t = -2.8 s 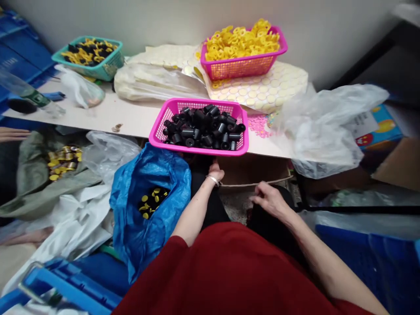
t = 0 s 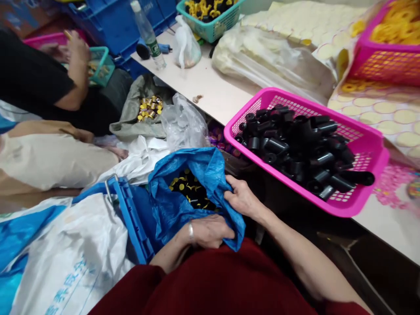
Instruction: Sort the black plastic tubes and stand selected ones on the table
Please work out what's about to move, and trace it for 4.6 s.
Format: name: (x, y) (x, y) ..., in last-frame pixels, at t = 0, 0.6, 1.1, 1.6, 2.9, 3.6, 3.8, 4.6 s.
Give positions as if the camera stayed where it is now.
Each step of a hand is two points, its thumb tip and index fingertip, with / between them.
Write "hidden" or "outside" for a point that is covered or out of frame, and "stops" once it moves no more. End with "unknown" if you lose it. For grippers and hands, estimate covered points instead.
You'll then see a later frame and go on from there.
pink basket of black tubes: (303, 151) (308, 148) (283, 132) (270, 118) (280, 118) stops
blue woven bag: (194, 194) (223, 205) stops
black plastic tube: hidden hidden hidden hidden (258, 123) (269, 133) (270, 134) (326, 179)
left hand: (221, 240)/(220, 243) (286, 185)/(285, 176) (271, 151)/(261, 133) (268, 136)/(263, 128) (273, 129)/(261, 118) (278, 141)/(273, 130) (281, 141)/(275, 131) (344, 191)/(351, 177)
right hand: (225, 196)/(220, 191) (359, 220)/(357, 215) (320, 175)/(327, 163) (348, 175)/(346, 171) (299, 137)/(287, 134) (286, 139)/(278, 135) (281, 136)/(274, 136) (352, 186)/(355, 165)

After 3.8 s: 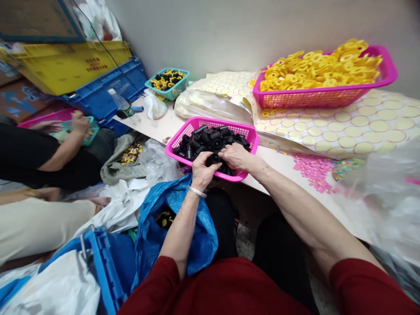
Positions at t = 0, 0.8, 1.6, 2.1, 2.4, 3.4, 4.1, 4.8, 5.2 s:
black plastic tube: hidden (265, 180) (272, 163) (261, 160) stops
black plastic tube: hidden hidden hidden hidden hidden hidden hidden (208, 155) (259, 160)
black plastic tube: hidden hidden hidden hidden hidden (199, 154) (196, 158) (193, 160) (230, 175)
black plastic tube: (212, 159) (253, 185) hidden hidden hidden hidden hidden hidden hidden
left hand: (221, 163)/(215, 157) (266, 191)/(266, 179) (237, 161)/(237, 157) (217, 148)/(216, 144) (208, 151)/(213, 146) (207, 156)/(203, 151) (204, 158)/(199, 153) (200, 162)/(197, 156) (238, 181)/(234, 174)
right hand: (227, 159)/(223, 159) (263, 186)/(262, 171) (258, 164)/(265, 162) (279, 162)/(284, 157) (296, 168)/(305, 168) (227, 148)/(223, 146) (235, 145)/(230, 139) (205, 159)/(208, 157) (249, 167)/(254, 154)

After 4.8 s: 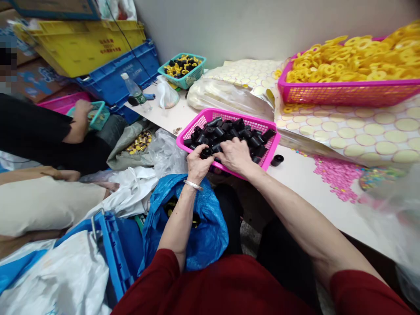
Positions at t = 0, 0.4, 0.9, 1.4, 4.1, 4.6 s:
black plastic tube: (217, 149) (276, 160) (330, 218) (315, 219) (304, 179) (304, 179)
black plastic tube: (205, 153) (245, 172) (305, 217) (318, 226) hidden hidden
left hand: (213, 156)/(210, 148) (254, 180)/(250, 172) (313, 234)/(311, 224) (332, 244)/(332, 226) unknown
right hand: (217, 153)/(220, 151) (271, 165)/(277, 151) (334, 240)/(357, 223) (329, 246)/(344, 227) unknown

